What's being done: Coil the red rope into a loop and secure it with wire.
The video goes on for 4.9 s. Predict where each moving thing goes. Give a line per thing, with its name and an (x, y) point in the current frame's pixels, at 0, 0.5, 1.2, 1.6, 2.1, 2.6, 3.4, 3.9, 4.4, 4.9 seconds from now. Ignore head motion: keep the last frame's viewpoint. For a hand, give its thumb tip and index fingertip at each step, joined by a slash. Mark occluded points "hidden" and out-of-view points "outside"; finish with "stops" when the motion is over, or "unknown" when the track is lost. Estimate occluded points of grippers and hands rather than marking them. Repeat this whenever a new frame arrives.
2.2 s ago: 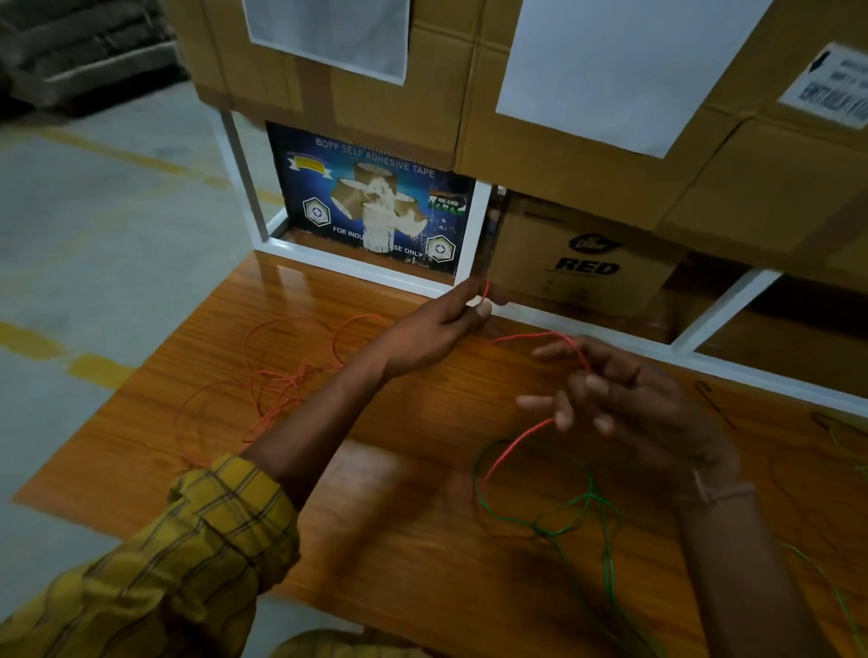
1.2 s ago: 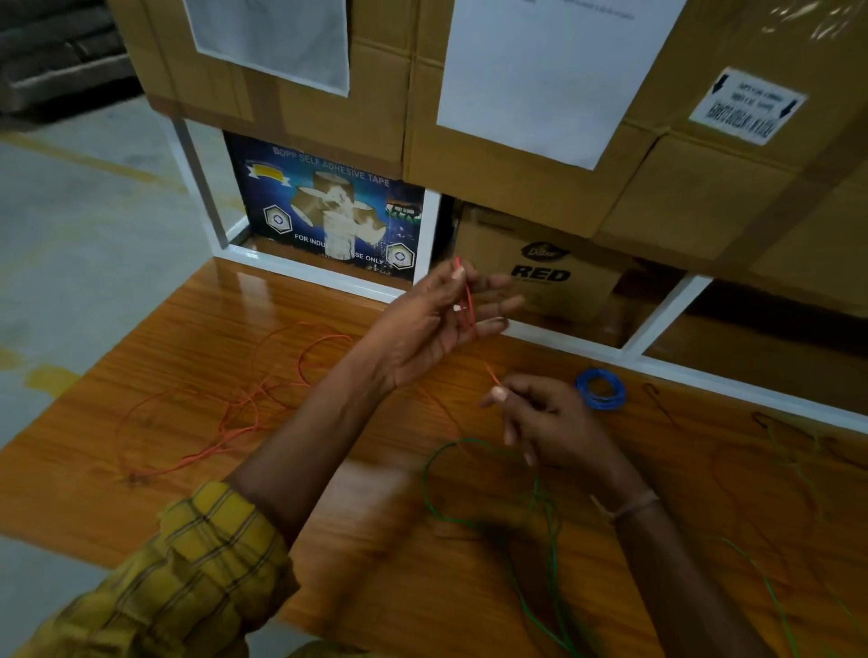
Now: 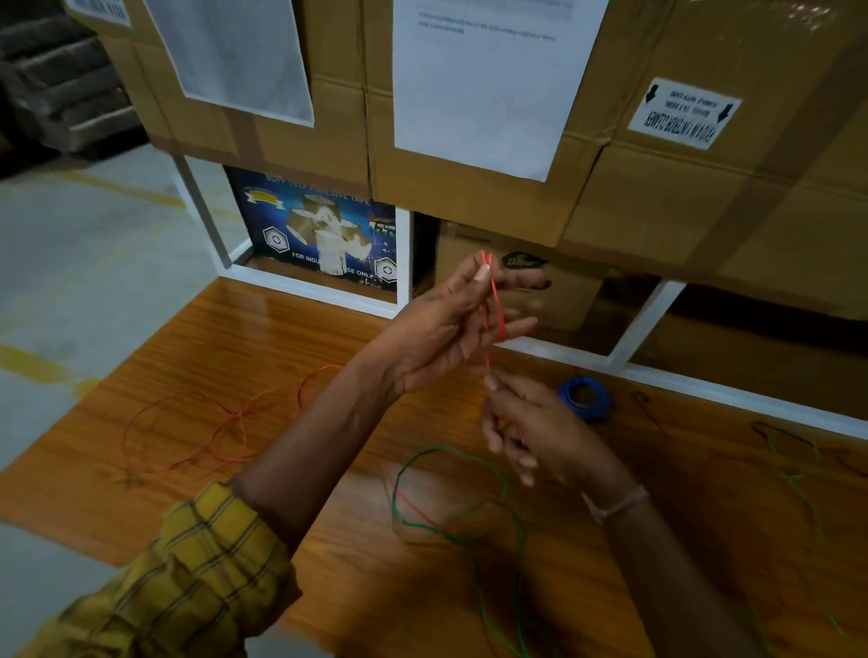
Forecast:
red rope: (495, 298) (501, 288) (484, 304) (465, 288) (501, 324) (476, 298) (482, 313) (479, 290) (466, 263) (473, 324)
left hand: (495, 274)/(514, 279) (502, 297)/(507, 303) (484, 289)/(538, 293) (461, 263)/(482, 251) (504, 306)/(529, 316) (478, 277)/(527, 289) (480, 302)/(495, 315) (481, 264)/(534, 283) (478, 271)/(483, 254) (477, 310)/(486, 319)
right hand: (482, 383)/(458, 372) (555, 362)/(537, 369) (513, 352)/(498, 360) (471, 414)/(448, 386) (645, 272)/(616, 275) (534, 316)/(526, 341) (589, 296)/(561, 302) (512, 324)/(497, 343) (469, 432)/(451, 414) (536, 352)/(516, 358)

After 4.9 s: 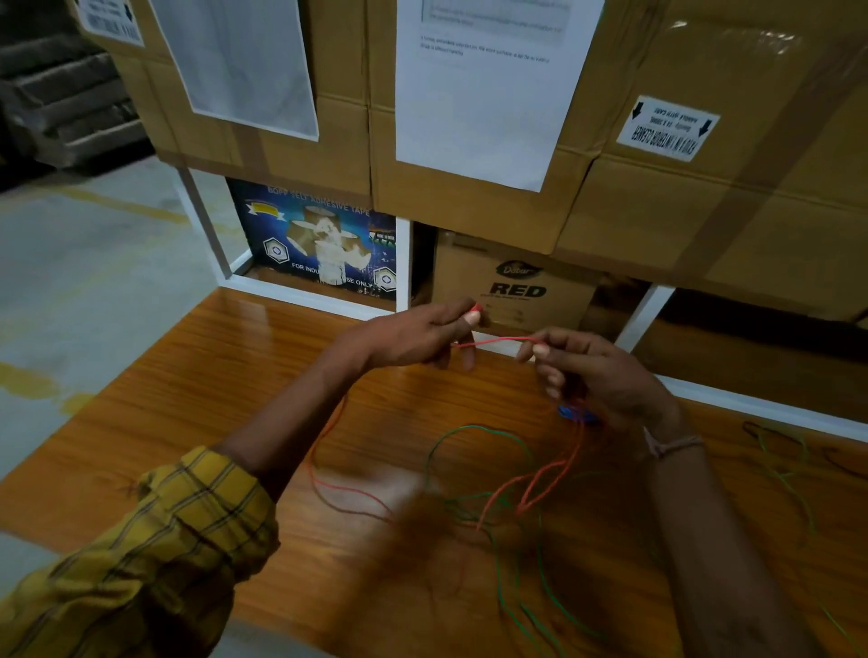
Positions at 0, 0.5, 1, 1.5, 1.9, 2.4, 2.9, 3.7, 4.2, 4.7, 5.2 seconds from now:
red rope: (475, 326) (463, 316) (452, 296) (420, 271) (466, 304) (450, 296) (477, 341) (443, 282) (412, 262) (420, 250) (447, 268)
left hand: (479, 312)/(487, 321) (458, 287)/(507, 308) (427, 267)/(447, 268) (398, 243)/(408, 241) (450, 274)/(461, 279) (453, 267)/(468, 271) (473, 321)/(474, 356) (416, 246)/(432, 263) (377, 232)/(384, 244) (387, 222)/(384, 236) (420, 235)/(426, 249)
right hand: (536, 352)/(516, 358) (487, 348)/(480, 334) (514, 341)/(508, 323) (547, 412)/(548, 425) (523, 315)/(491, 326) (452, 388)/(449, 398) (551, 347)/(531, 348) (537, 341)/(507, 348) unknown

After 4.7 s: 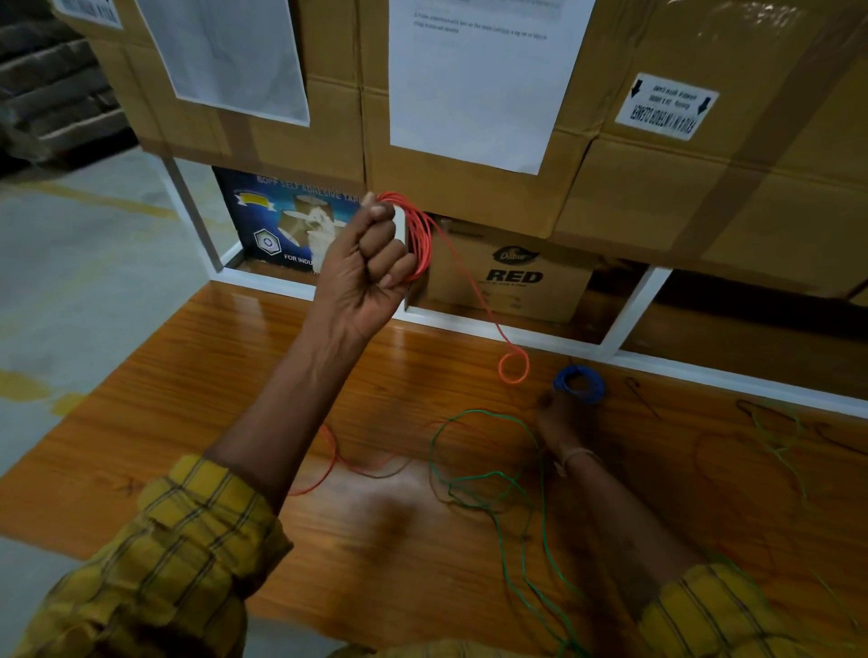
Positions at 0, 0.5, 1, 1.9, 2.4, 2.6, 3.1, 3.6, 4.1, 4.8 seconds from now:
red rope: (418, 237) (446, 254) (441, 228) (466, 261) (452, 268) (468, 273) (450, 268) (469, 306) (436, 258) (463, 312)
left hand: (385, 208)/(385, 222) (420, 222)/(427, 235) (407, 192)/(419, 209) (449, 223)/(459, 244) (438, 232)/(444, 251) (456, 236)/(464, 255) (457, 259)/(468, 258) (463, 284)/(487, 317) (427, 222)/(461, 227) (462, 289)/(487, 329)
right hand: (543, 399)/(539, 409) (510, 388)/(491, 363) (507, 369)/(496, 393) (566, 308)/(538, 300) (565, 341)/(556, 337) (502, 299)/(491, 297) (471, 355)/(466, 354) (547, 267)/(528, 278) (451, 333)/(438, 362) (529, 272)/(514, 284)

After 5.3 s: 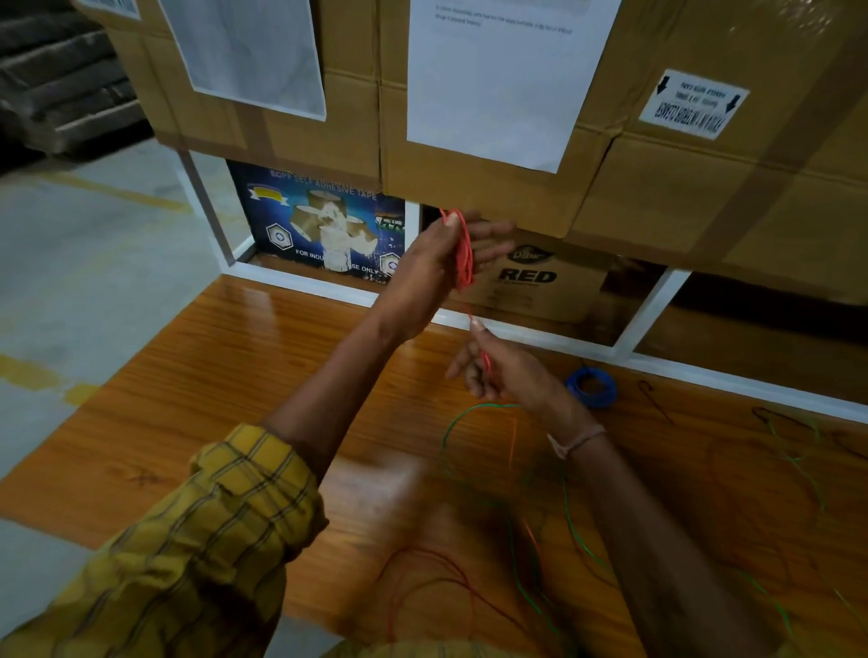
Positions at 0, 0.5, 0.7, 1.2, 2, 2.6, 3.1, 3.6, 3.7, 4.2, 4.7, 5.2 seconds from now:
red rope: (462, 252) (458, 290) (462, 302) (450, 279) (474, 300) (453, 276) (480, 308) (449, 254) (456, 272) (450, 346) (463, 357) (463, 332)
left hand: (458, 219)/(490, 223) (458, 287)/(458, 294) (459, 292)/(473, 319) (423, 236)/(479, 260) (471, 271)/(509, 305) (474, 282)/(471, 288) (477, 277)/(500, 316) (479, 260)/(478, 267) (486, 289)/(474, 277) (458, 342)/(455, 343) (481, 345)/(463, 378) (459, 287)/(450, 324)
right hand: (469, 320)/(451, 377) (526, 279)/(506, 311) (529, 258)/(514, 288) (472, 334)/(466, 363) (512, 304)/(505, 314) (525, 319)/(510, 337) (528, 298)/(518, 306) (468, 355)/(474, 375) (486, 343)/(502, 367) (605, 218)/(588, 243) (552, 254)/(531, 254) (500, 318)/(488, 346)

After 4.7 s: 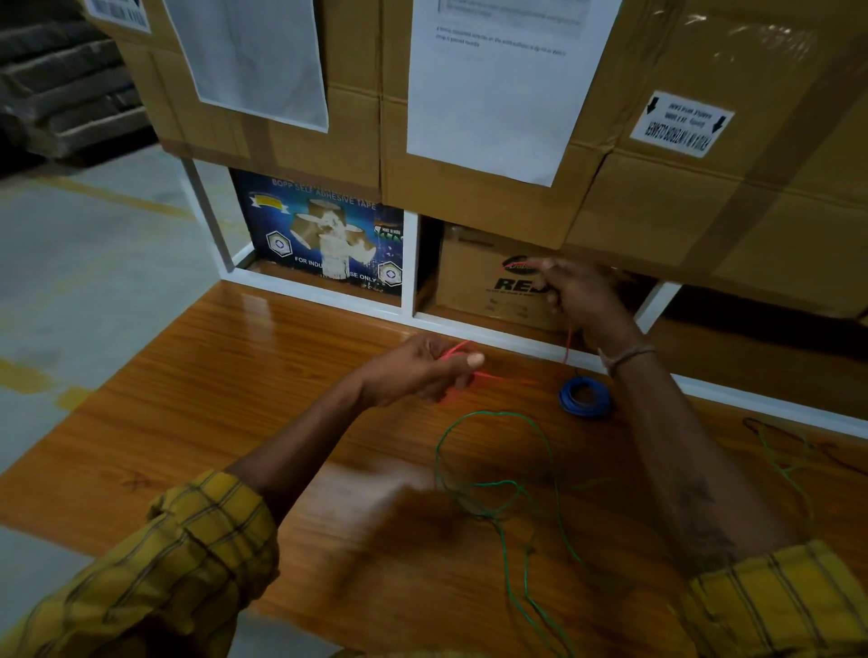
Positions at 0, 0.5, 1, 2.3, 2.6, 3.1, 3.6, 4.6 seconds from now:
red rope: (458, 364) (458, 339) (468, 327) (471, 338) (473, 327) (486, 338) (610, 366) (628, 418)
short black wire tie: (645, 409) (645, 409) (645, 409) (645, 409) (645, 409) (645, 409) (638, 407) (627, 405)
left hand: (476, 352)/(458, 385) (455, 295)/(446, 331) (455, 294)/(476, 327) (456, 297)/(475, 329) (454, 290)/(471, 315) (478, 305)/(494, 318) (602, 338)/(598, 346) (618, 389)/(615, 396)
right hand: (546, 265)/(525, 264) (495, 326)/(483, 354) (507, 307)/(498, 325) (504, 327)/(503, 317) (511, 328)/(499, 318) (513, 341)/(519, 328) (632, 368)/(637, 359) (639, 416)/(642, 420)

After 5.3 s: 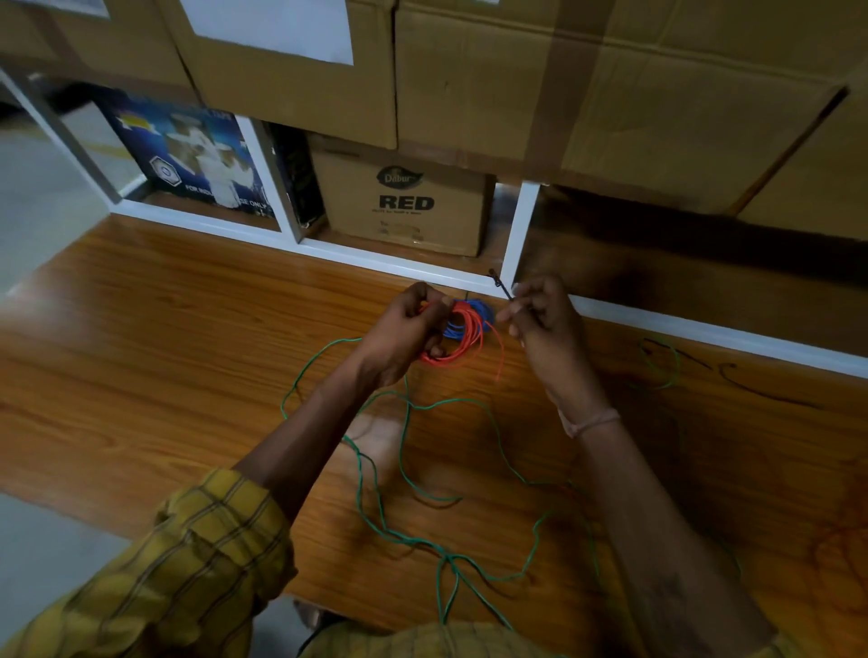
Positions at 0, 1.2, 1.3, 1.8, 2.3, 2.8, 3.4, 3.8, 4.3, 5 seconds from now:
red rope: (454, 334) (456, 323) (457, 321) (462, 320) (469, 327) stops
short black wire tie: (505, 289) (462, 287) (462, 287) (475, 286) (488, 262) (485, 254) (479, 260) (479, 260) (488, 272) (501, 295)
left hand: (448, 300)/(445, 306) (448, 283)/(449, 292) (451, 283)/(455, 295) (462, 273)/(457, 278) (466, 263)/(462, 277) (466, 263)/(462, 265) (467, 266)/(465, 267) (470, 266)/(468, 267) (478, 279)/(480, 277) (487, 291)/(492, 281)
right hand: (517, 307)/(515, 296) (481, 304)/(486, 313) (481, 302)/(486, 311) (494, 275)/(499, 281) (497, 270)/(495, 270) (502, 266)/(500, 247) (492, 268)/(493, 255) (495, 269)/(493, 257) (502, 276)/(503, 263) (519, 285)/(517, 273)

